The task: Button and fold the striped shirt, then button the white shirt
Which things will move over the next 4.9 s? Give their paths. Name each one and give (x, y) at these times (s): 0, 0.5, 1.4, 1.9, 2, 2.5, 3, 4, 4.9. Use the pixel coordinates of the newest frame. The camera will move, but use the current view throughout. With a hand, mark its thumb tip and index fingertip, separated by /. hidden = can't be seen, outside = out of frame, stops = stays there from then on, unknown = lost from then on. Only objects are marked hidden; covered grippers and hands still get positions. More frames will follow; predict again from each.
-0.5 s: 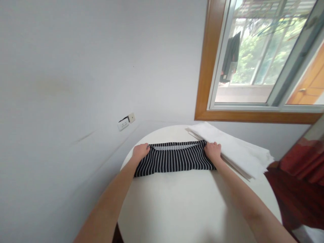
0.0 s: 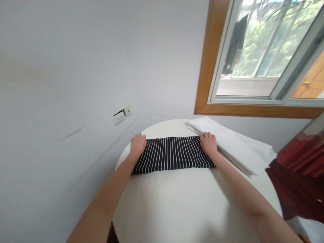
black shirt with white stripes: (173, 154) (173, 155) (173, 156) (173, 156) (172, 156) (170, 155) (174, 158) (225, 138) (227, 138)
left hand: (148, 140)/(146, 138) (173, 157)/(170, 149) (153, 157)/(152, 150) (134, 152)/(124, 153) (136, 153)/(128, 155) (139, 155)/(136, 152) (146, 151)/(147, 151) (197, 104)/(196, 103) (210, 117)/(209, 113)
right hand: (202, 139)/(201, 138) (178, 156)/(179, 148) (193, 158)/(193, 150) (206, 148)/(213, 148) (204, 148)/(212, 148) (199, 148)/(202, 147) (206, 148)/(202, 141) (280, 133)/(275, 126) (258, 144)/(259, 136)

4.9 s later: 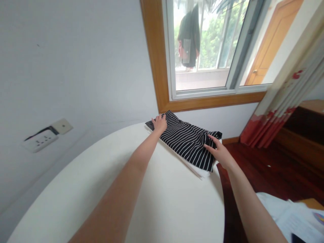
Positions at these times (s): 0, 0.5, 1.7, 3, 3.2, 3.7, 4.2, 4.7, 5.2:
black shirt with white stripes: (185, 140) (187, 140) (181, 147) stops
left hand: (165, 121)/(165, 115) (149, 151)/(152, 145) unknown
right hand: (205, 145)/(208, 135) (219, 151)/(219, 143) unknown

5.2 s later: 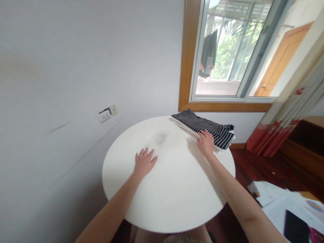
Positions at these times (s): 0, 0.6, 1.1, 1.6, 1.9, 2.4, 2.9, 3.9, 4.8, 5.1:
black shirt with white stripes: (204, 127) (203, 125) (195, 136) (186, 153) (180, 153) (176, 183) (175, 185) (176, 178) (167, 179) (166, 178)
left hand: (156, 157)/(153, 150) (156, 157)/(153, 150) (156, 156)/(153, 149) (155, 155)/(153, 150) (136, 146)/(139, 141) (169, 164)/(172, 160) (157, 163)/(164, 162) (155, 122)/(155, 121) (160, 145)/(165, 140) (162, 143)/(167, 140)
right hand: (199, 138)/(198, 133) (204, 134)/(205, 129) (184, 148)/(181, 148) (183, 143)/(188, 143) (153, 175)/(154, 176) (186, 182)/(180, 175) (192, 168)/(190, 169) unknown

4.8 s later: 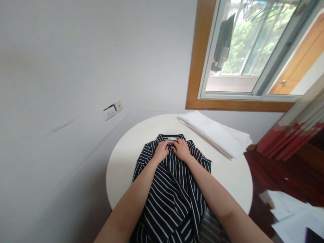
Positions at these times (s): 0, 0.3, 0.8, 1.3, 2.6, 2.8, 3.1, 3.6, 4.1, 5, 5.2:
black shirt with white stripes: (173, 186) (173, 185) (172, 185) (172, 187) (171, 185) (172, 185) (172, 188) (172, 191) (173, 189) (176, 194) (175, 196)
left hand: (167, 147)/(172, 142) (169, 145)/(174, 142) (169, 147)/(173, 144) (171, 146)/(172, 147) (170, 153)/(171, 150) (170, 152)/(171, 149) (169, 151)/(170, 151) (174, 165)/(177, 165) (171, 166)/(173, 161) (157, 154)/(158, 151) (157, 153)/(159, 149)
right hand: (172, 147)/(172, 144) (176, 144)/(173, 143) (176, 144)/(174, 143) (175, 145)/(173, 144) (181, 138)/(180, 137) (180, 138)/(180, 137) (181, 138)/(180, 137) (185, 137)/(185, 136) (187, 137)/(187, 136) (178, 149)/(172, 143) (171, 172)/(168, 173)

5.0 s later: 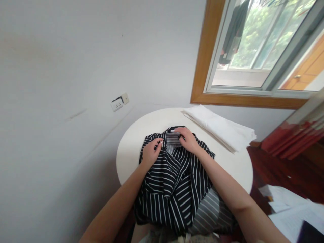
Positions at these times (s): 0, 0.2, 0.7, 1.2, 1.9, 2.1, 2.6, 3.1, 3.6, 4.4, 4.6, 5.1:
left hand: (161, 143)/(163, 140) (162, 142)/(164, 138) (174, 136)/(178, 133) (182, 144)/(186, 142) (180, 145)/(183, 142) (179, 143)/(180, 141) (178, 143)/(180, 142) (177, 147)/(180, 146) (179, 152)/(183, 151) (173, 146)/(175, 146) (174, 146)/(174, 149) (176, 150)/(175, 155)
right hand: (181, 139)/(176, 134) (175, 159)/(172, 160) (190, 134)/(188, 138) (190, 135)/(188, 138) (186, 138)/(186, 144) (186, 139)/(187, 145) (186, 139)/(187, 146) (196, 133)/(192, 133) (196, 131)/(190, 133) (188, 137)/(185, 135) (178, 150)/(174, 144) (175, 154)/(176, 152)

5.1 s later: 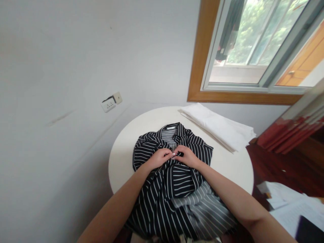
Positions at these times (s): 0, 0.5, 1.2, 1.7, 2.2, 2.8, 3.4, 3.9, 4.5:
left hand: (174, 154)/(173, 159) (162, 140)/(165, 143) (178, 147)/(181, 147) (177, 147)/(179, 145) (174, 145)/(175, 143) (177, 151)/(177, 153) (172, 141)/(175, 143) (164, 138)/(165, 139) (176, 143)/(181, 144)
right hand: (173, 159)/(174, 157) (185, 140)/(188, 141) (191, 137)/(192, 137) (188, 139)/(189, 139) (184, 145)/(178, 143) (178, 153)/(176, 151) (184, 141)/(184, 141) (194, 136)/(193, 136) (193, 135)/(190, 136)

